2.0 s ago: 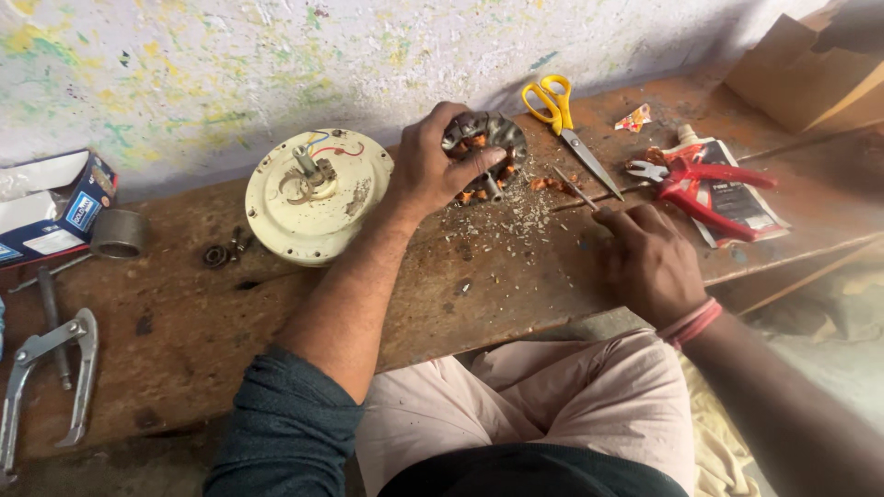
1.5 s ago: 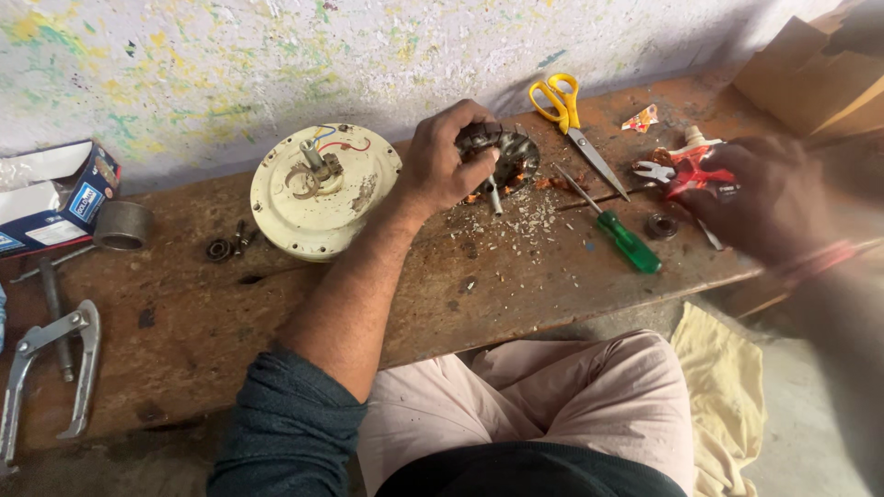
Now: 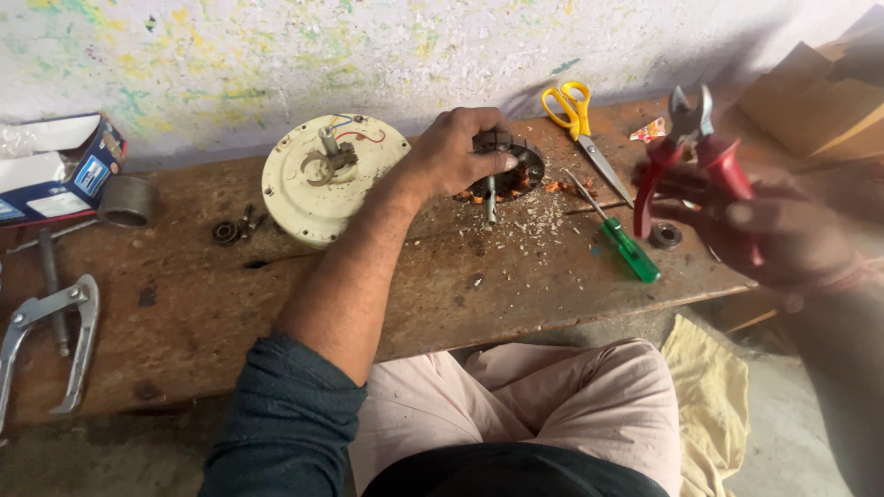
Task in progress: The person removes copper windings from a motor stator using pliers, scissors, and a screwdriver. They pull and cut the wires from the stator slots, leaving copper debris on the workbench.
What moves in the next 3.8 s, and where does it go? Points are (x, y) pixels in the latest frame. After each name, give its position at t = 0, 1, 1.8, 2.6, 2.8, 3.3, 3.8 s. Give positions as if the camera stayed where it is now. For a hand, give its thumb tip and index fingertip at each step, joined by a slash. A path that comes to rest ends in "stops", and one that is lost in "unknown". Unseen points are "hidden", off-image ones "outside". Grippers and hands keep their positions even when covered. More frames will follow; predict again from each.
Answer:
red-handled pliers: (695, 163) (589, 181) (577, 186) (600, 190) (586, 191) (568, 186) (707, 174)
left hand: (512, 163)/(508, 144) (521, 170)/(537, 139) (516, 174)/(535, 151) (520, 171)/(531, 145) (521, 173)/(531, 149) (522, 170)/(530, 156) (521, 148)/(514, 128)
right hand: (714, 213)/(674, 164) (606, 221)/(595, 205) (606, 206)/(587, 180) (614, 234)/(623, 224) (598, 235)/(599, 230) (581, 221)/(580, 197) (699, 205)/(691, 174)

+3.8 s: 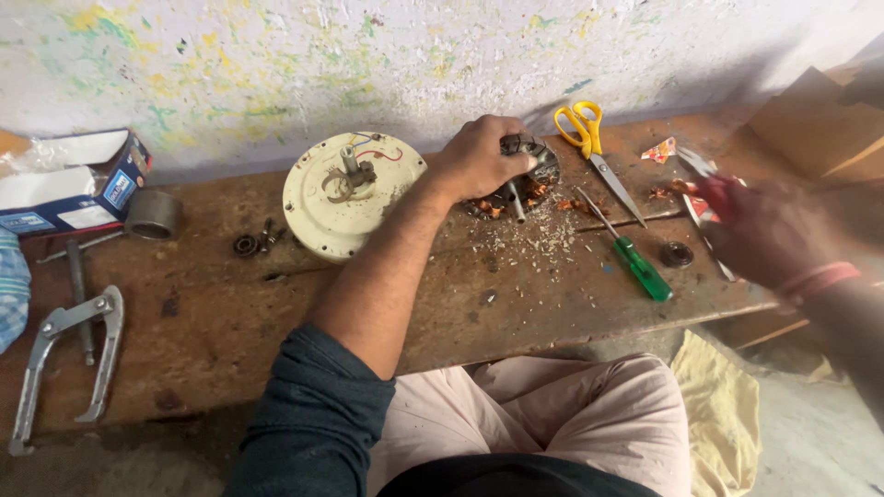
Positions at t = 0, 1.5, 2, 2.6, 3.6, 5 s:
motor stator with copper windings: (519, 174) (536, 157) (543, 155) (546, 153) (558, 151) (548, 163)
green-handled screwdriver: (626, 248) (626, 248) (626, 248) (626, 248) (626, 248) (618, 182)
red-handled pliers: (716, 191) (752, 222) stops
small clump of copper wire: (668, 189) (671, 164) hidden hidden hidden hidden
left hand: (532, 164)/(525, 144) (535, 119)/(519, 130) (538, 117)/(520, 132) (542, 119)/(522, 130) (553, 120)/(532, 128) (561, 144)/(559, 131)
right hand: (707, 220)/(699, 190) (557, 154)/(565, 149) (569, 158)/(572, 128) (575, 159)/(576, 142) (563, 170)/(588, 174) (645, 213)/(632, 187)

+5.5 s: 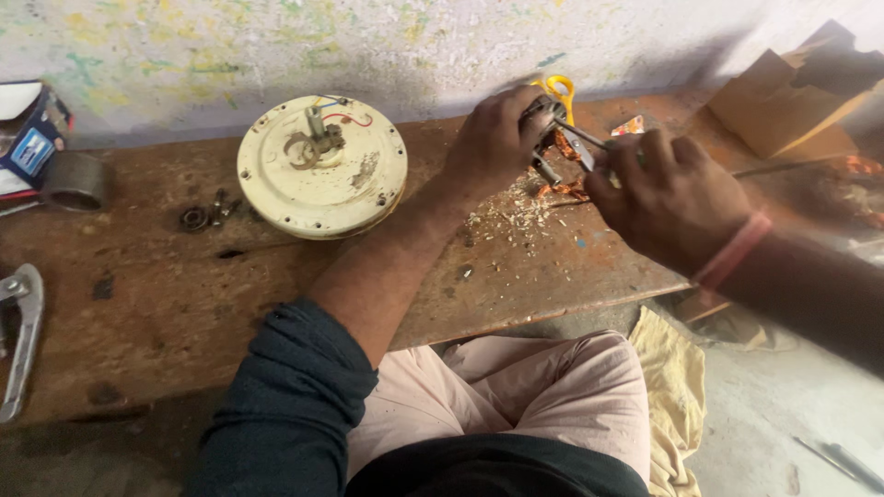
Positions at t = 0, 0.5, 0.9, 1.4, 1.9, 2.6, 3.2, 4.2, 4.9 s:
green-handled screwdriver: (599, 145) (597, 118) (609, 129) (589, 131) (612, 127) (603, 127) (595, 132) (635, 141) (632, 157)
left hand: (548, 109)/(547, 97) (537, 102)/(540, 109) (536, 105)/(537, 84) (537, 108)/(543, 86) (548, 112)/(545, 107) stops
right hand: (615, 182)/(606, 159) (628, 135)/(610, 125) (643, 164)/(627, 133) (616, 185)/(620, 158) (637, 159)/(625, 134) (626, 138)/(625, 137) (643, 158)/(633, 134) (648, 150)/(641, 138) (640, 172)/(640, 152)

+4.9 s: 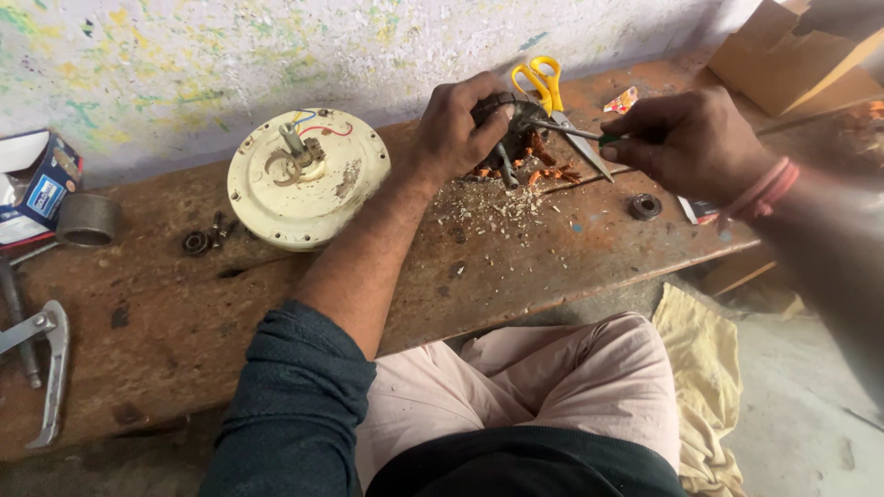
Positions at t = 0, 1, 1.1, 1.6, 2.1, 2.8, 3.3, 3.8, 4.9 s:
motor stator with copper windings: (507, 133) (493, 126) (499, 129) (522, 121) (520, 119) (509, 127) stops
green-handled screwdriver: (599, 137) (553, 134) (548, 137) (531, 119) (565, 101) (604, 193) (606, 175) stops
yellow-handled scissors: (557, 115) (557, 115) (557, 115) (557, 115) (557, 115) (557, 115) (552, 102) (629, 22) (583, 140)
left hand: (509, 113)/(510, 104) (486, 117)/(480, 84) (493, 116)/(492, 82) (511, 109)/(517, 69) (510, 103)/(517, 62) (508, 121)/(513, 73) (507, 122)/(514, 63) (506, 122)/(497, 71) (503, 122)/(492, 68)
right hand: (612, 151)/(611, 130) (598, 162)/(583, 138) (591, 160)/(569, 138) (555, 170)/(583, 156) (603, 113)/(612, 107) (608, 234)/(608, 215) (574, 140)/(581, 125) (603, 69)/(605, 73) (531, 123)/(533, 105)

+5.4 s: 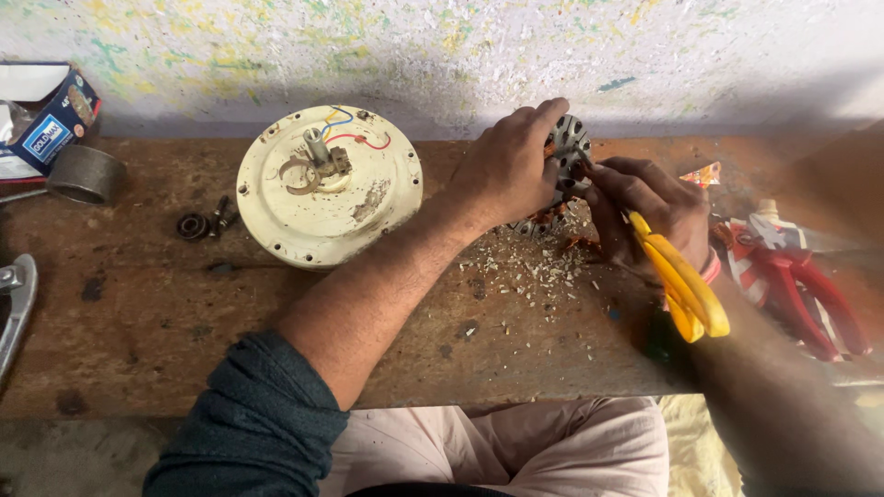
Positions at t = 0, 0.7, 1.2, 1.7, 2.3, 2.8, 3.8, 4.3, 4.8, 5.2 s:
motor stator with copper windings: (564, 166) (573, 162) (574, 162) (577, 169) (582, 167) (580, 176) (577, 170) (573, 174) stops
yellow-handled scissors: (644, 232) (702, 212) (617, 256) (734, 205) (756, 179) (768, 177) (749, 225) (710, 259) (702, 251) (716, 234)
left hand: (554, 167)/(559, 103) (559, 169)/(574, 101) (560, 165)/(572, 101) (561, 171)/(575, 106) (563, 175)/(585, 109) (569, 174)/(594, 116) (559, 169)/(588, 111) (557, 172)/(585, 112) stops
right hand: (593, 187)/(593, 170) (633, 160)/(629, 154) (594, 198)/(588, 181) (631, 162)/(625, 156) (648, 148)/(639, 144) (644, 151)/(633, 156) (624, 160)/(620, 154) (611, 196)/(603, 171) (616, 195)/(606, 181) (619, 180)/(614, 174)

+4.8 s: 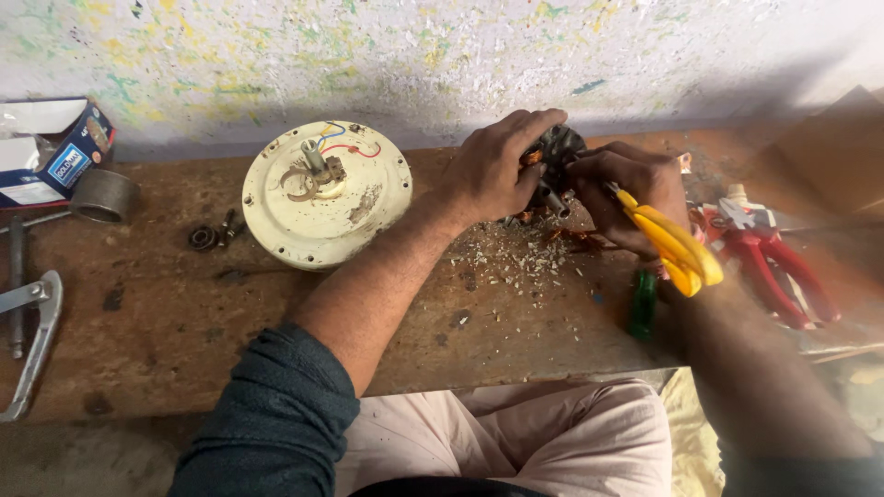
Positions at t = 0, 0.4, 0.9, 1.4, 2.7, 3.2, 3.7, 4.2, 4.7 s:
motor stator with copper windings: (554, 167) (550, 170) (549, 165) (556, 170) (550, 169) (550, 163) (548, 165) (555, 178) (544, 185)
yellow-handled scissors: (633, 208) (645, 196) (625, 225) (661, 194) (650, 189) (623, 210) (639, 197) (683, 172) (750, 122)
left hand: (536, 169)/(560, 114) (534, 173)/(558, 116) (538, 165)/(555, 112) (534, 172)/(554, 117) (531, 169)/(552, 113) (534, 166)/(554, 111) (528, 166)/(549, 108) (539, 175)/(558, 122) (538, 176)/(539, 134)
right hand: (586, 182)/(575, 170) (588, 169)/(584, 164) (582, 175)/(583, 176) (590, 165)/(586, 171) (583, 169)/(582, 158) (578, 176)/(572, 163) (577, 166)/(579, 153) (617, 162)/(605, 162) (713, 110)/(699, 131)

